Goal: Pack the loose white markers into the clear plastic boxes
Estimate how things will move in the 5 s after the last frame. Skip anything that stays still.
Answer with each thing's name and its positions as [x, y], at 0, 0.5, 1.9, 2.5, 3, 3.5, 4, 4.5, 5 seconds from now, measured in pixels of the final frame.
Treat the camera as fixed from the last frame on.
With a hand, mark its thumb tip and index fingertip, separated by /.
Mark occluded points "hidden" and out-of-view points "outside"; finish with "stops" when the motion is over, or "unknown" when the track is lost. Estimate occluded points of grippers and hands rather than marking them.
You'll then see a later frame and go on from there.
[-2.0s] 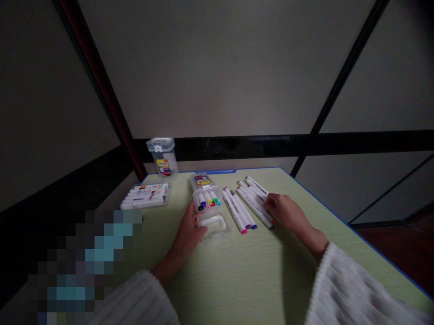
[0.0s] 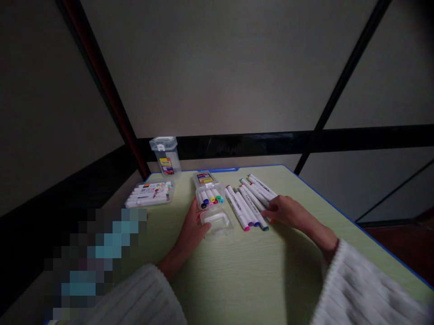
white marker with orange ends: [256, 200] [256, 200] [256, 200] [254, 199] [253, 188] [247, 181] [237, 193] [233, 205] [235, 216]
left hand: [210, 225]/[202, 196] [210, 226]/[204, 195] [217, 229]/[206, 199] [210, 211]/[204, 203] [202, 208]/[198, 202] [199, 209]/[192, 201] [203, 211]/[191, 198] [207, 213]/[198, 197] [220, 221]/[220, 223]
right hand: [263, 212]/[271, 217] [263, 213]/[270, 218] [263, 212]/[270, 218] [262, 209]/[268, 216] [260, 199]/[267, 206] [262, 193]/[265, 195] [259, 200]/[260, 197] [255, 208]/[257, 208] [252, 215]/[254, 211]

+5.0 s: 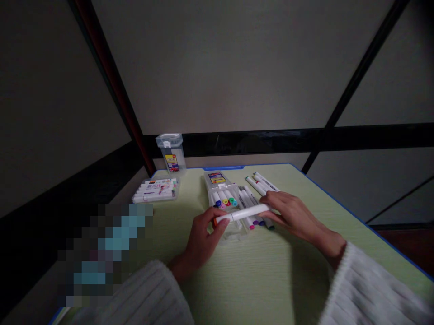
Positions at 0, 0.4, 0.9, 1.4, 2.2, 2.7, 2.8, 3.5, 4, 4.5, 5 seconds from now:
white marker with orange ends: [244, 213] [242, 216] [243, 224] [245, 226] [246, 229] [243, 224] [242, 226] [240, 217] stops
left hand: [226, 218]/[227, 220] [232, 225]/[237, 226] [241, 236]/[243, 228] [242, 237]/[244, 233] [239, 239]/[240, 241] [237, 234]/[237, 227] [241, 236]/[239, 227] [230, 220]/[232, 229] [228, 214]/[235, 217] stops
right hand: [260, 213]/[261, 209] [251, 217]/[250, 211] [249, 221]/[250, 216] [250, 221]/[255, 218] [255, 220]/[256, 220] [251, 222]/[251, 216] [251, 225]/[250, 218] [255, 197]/[263, 218] [251, 203]/[258, 230] stops

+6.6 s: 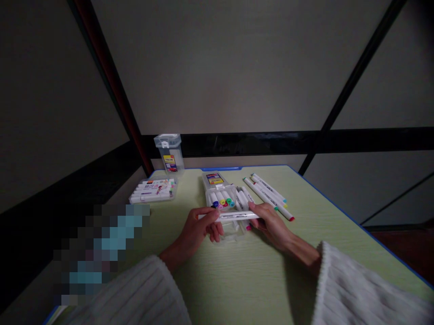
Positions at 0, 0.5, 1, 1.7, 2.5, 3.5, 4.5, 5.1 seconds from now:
white marker with orange ends: [237, 216] [236, 216] [234, 215] [241, 220] [245, 219] [252, 213] [254, 214] [252, 211]
left hand: [223, 211]/[221, 225] [222, 212]/[224, 219] [220, 210]/[218, 221] [219, 209]/[218, 222] [224, 212]/[218, 224] [224, 223]/[227, 222] [218, 208]/[213, 202] [227, 221]/[226, 204]
right hand: [247, 202]/[258, 228] [247, 205]/[259, 230] [246, 205]/[253, 229] [242, 230]/[239, 219] [247, 225]/[242, 219] [259, 208]/[254, 210] [255, 218]/[251, 213] [249, 215]/[248, 210]

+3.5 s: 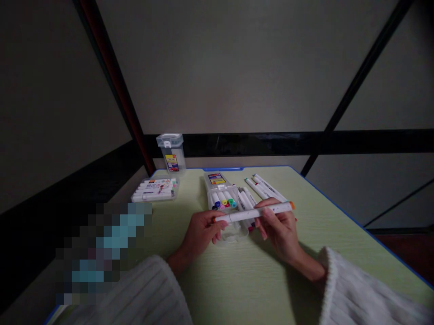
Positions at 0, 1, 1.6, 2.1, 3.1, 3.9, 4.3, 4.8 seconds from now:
white marker with orange ends: [255, 213] [257, 215] [255, 212] [246, 213] [236, 211] [229, 203] [226, 202] [223, 198]
left hand: [227, 223]/[229, 222] [220, 208]/[215, 202] [229, 221]/[228, 204] [233, 228]/[231, 199] [234, 235]/[237, 205] [232, 227]/[227, 196] [230, 224]/[225, 194] [229, 222]/[226, 196]
right hand: [262, 209]/[257, 210] [258, 219]/[254, 214] [252, 215]/[250, 210] [246, 223]/[242, 209] [242, 228]/[235, 209] [241, 229]/[237, 214] [237, 228]/[230, 210] [238, 227]/[231, 218]

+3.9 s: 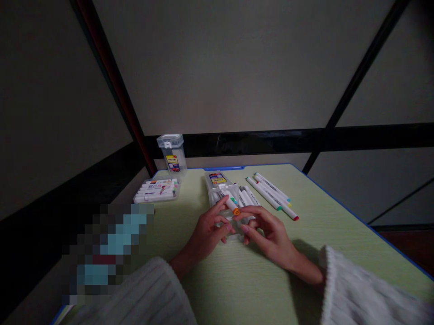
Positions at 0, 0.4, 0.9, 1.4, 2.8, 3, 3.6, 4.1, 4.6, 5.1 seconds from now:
clear plastic marker box with hinged lid: [224, 200] [224, 200] [224, 200] [224, 200] [224, 201] [223, 201] [224, 201] [224, 201] [227, 204] [226, 208]
white marker with orange ends: [229, 203] [226, 202] [223, 198] [221, 194] [221, 194] [221, 196] [223, 199] [223, 202] [224, 206] [224, 212]
left hand: [233, 226]/[228, 196] [231, 224]/[226, 194] [230, 222]/[226, 196] [227, 218]/[221, 192] [224, 230]/[219, 237] [223, 226]/[218, 233] [222, 215]/[215, 223] [225, 228]/[219, 216] [222, 226]/[221, 219] [228, 239]/[224, 217]
right hand: [242, 228]/[238, 214] [238, 228]/[231, 210] [239, 227]/[232, 217] [239, 225]/[234, 220] [243, 233]/[245, 239] [244, 231]/[245, 233] [245, 229]/[240, 219] [244, 225]/[239, 212] [245, 228]/[239, 215] [245, 236]/[240, 217]

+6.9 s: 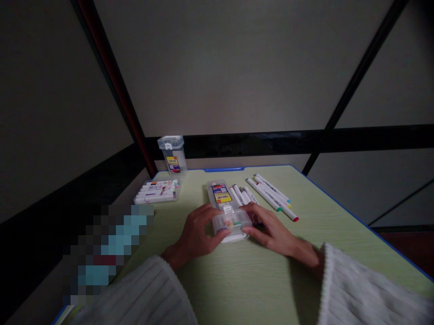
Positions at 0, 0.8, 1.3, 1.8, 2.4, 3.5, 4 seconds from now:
right hand: [243, 229]/[240, 215] [243, 232]/[233, 213] [246, 234]/[234, 218] [247, 234]/[232, 221] [248, 234]/[232, 223] [244, 235]/[236, 214] [240, 238]/[236, 214]

